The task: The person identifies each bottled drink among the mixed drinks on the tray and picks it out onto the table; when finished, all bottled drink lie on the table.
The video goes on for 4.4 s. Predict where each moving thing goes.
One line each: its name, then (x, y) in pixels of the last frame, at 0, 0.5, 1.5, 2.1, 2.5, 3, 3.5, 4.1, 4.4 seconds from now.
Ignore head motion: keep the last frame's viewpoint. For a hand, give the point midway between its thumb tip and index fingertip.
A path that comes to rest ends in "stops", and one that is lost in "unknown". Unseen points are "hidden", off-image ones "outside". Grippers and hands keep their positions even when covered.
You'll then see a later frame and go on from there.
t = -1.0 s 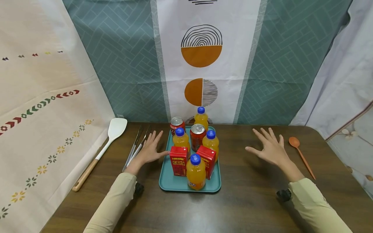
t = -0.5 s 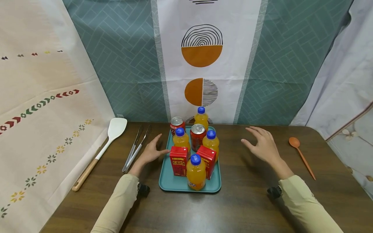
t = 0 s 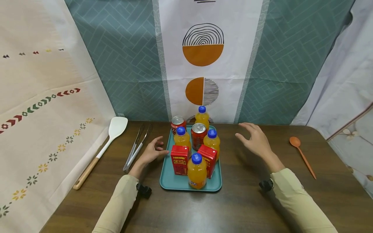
orange soda bottle with blue cap: (202, 120) (202, 120) (202, 120) (202, 120) (202, 119) (202, 120) (204, 120) (211, 115) (217, 114)
right hand: (236, 130) (222, 117) (206, 109) (201, 111) (200, 111) (199, 112) (201, 112) (211, 105) (218, 101)

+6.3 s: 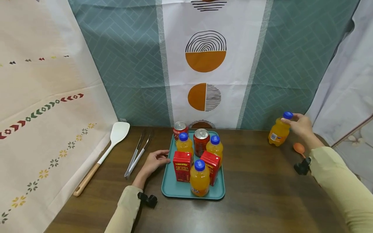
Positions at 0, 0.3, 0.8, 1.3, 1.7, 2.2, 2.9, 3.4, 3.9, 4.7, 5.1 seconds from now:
right hand: (287, 116) (288, 116) (287, 117) (287, 109) (288, 103) (272, 108) (241, 124) (227, 132) (217, 138) (212, 143) (212, 143)

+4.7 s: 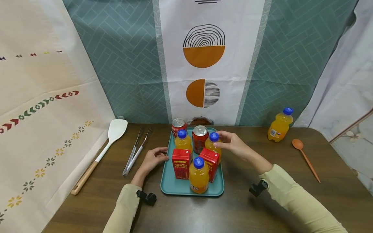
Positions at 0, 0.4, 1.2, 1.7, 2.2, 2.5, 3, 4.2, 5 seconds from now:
orange soda bottle with blue cap: (213, 146) (213, 146) (213, 146) (212, 145) (214, 143) (216, 139) (229, 132) (254, 124) (255, 124)
right hand: (211, 140) (211, 140) (210, 139) (209, 138) (211, 132) (215, 127) (229, 116) (258, 109) (259, 111)

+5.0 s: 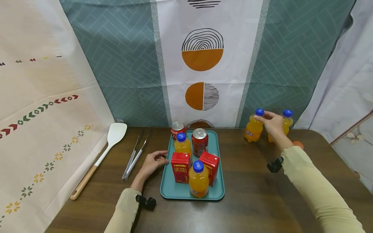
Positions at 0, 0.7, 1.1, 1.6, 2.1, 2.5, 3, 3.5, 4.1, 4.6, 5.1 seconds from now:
right hand: (258, 113) (258, 113) (258, 113) (260, 110) (263, 105) (250, 110) (227, 117) (211, 124) (194, 131) (184, 133) (179, 135)

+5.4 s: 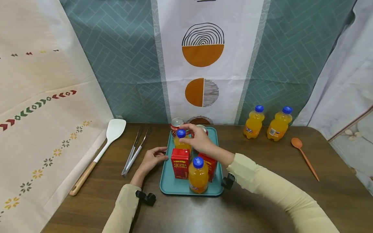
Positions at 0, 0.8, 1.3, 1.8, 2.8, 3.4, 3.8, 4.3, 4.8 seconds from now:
orange soda bottle with blue cap: (182, 143) (182, 143) (182, 143) (184, 141) (196, 115) (229, 117) (252, 123) (269, 128) (282, 134)
right hand: (178, 133) (176, 134) (177, 134) (179, 129) (197, 94) (233, 95) (255, 105) (273, 111) (285, 116)

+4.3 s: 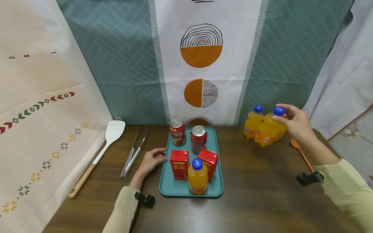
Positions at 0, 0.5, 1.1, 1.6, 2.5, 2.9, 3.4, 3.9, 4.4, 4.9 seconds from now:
orange soda bottle with blue cap: (269, 129) (281, 134) (288, 139) (289, 141) stops
right hand: (272, 111) (284, 117) (292, 122) (293, 125) (293, 126) (294, 126) (293, 126) (295, 125) (295, 121) (277, 123)

